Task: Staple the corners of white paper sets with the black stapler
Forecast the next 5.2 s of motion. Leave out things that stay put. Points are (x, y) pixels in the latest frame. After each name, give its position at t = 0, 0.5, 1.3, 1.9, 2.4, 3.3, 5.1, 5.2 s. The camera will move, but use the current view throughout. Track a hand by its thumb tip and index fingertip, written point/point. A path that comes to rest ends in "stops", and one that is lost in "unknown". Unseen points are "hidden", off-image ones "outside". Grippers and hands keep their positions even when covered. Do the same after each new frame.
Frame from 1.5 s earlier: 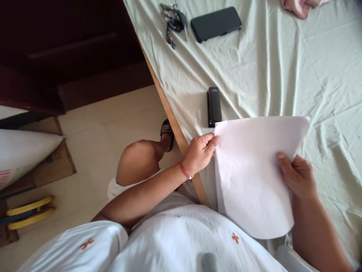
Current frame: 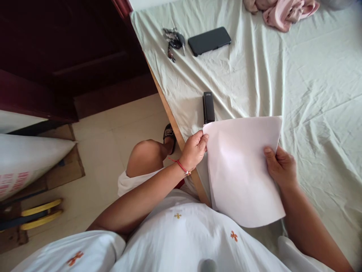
stack of white paper sheets: (244, 169) (242, 169) (241, 170) (240, 166) (236, 165) (237, 160) (236, 174) (236, 174)
left hand: (214, 133)/(206, 143) (218, 141)/(206, 150) (209, 141)/(208, 147) (211, 141)/(208, 148) (211, 142)/(207, 149) (214, 138)/(206, 148) (210, 129)/(208, 138) (210, 128)/(204, 141)
right hand: (264, 148)/(265, 158) (261, 149)/(269, 161) (258, 168)/(258, 157) (262, 161)/(265, 152) (252, 174)/(236, 165) (225, 186)/(221, 169) (264, 144)/(261, 154) (264, 145)/(262, 155)

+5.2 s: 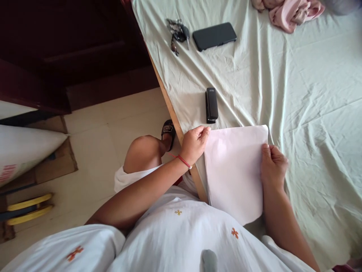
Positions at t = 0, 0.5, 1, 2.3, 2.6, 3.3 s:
stack of white paper sheets: (236, 172) (236, 173) (236, 173) (235, 160) stops
left hand: (213, 126)/(206, 138) (210, 127)/(202, 139) (212, 129)/(205, 139) (205, 118)/(204, 109) (205, 115)/(210, 105) (207, 117)/(215, 114)

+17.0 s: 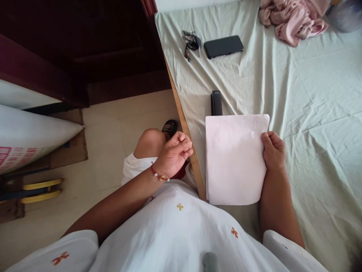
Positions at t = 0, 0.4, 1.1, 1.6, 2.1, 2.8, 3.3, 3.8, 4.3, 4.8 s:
stack of white paper sheets: (236, 159) (243, 163) (233, 163) (233, 163) (227, 156) (229, 151) (230, 154) stops
left hand: (195, 141)/(181, 142) (190, 129)/(179, 152) (199, 129)/(190, 144) (208, 143)/(206, 149) (208, 134)/(198, 141) (199, 132)/(196, 137) (203, 135)/(198, 132) unknown
right hand: (263, 133)/(261, 140) (269, 135)/(267, 142) (263, 136)/(259, 143) (262, 136)/(258, 142) (253, 140)/(257, 140) (258, 137)/(258, 135) stops

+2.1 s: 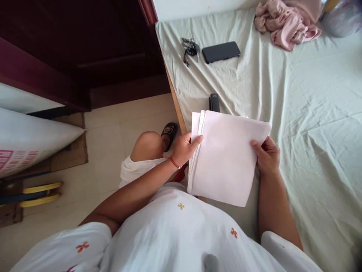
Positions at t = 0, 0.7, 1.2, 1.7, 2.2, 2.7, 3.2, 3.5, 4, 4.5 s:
left hand: (206, 136)/(196, 143) (197, 134)/(195, 139) (201, 136)/(197, 133) unknown

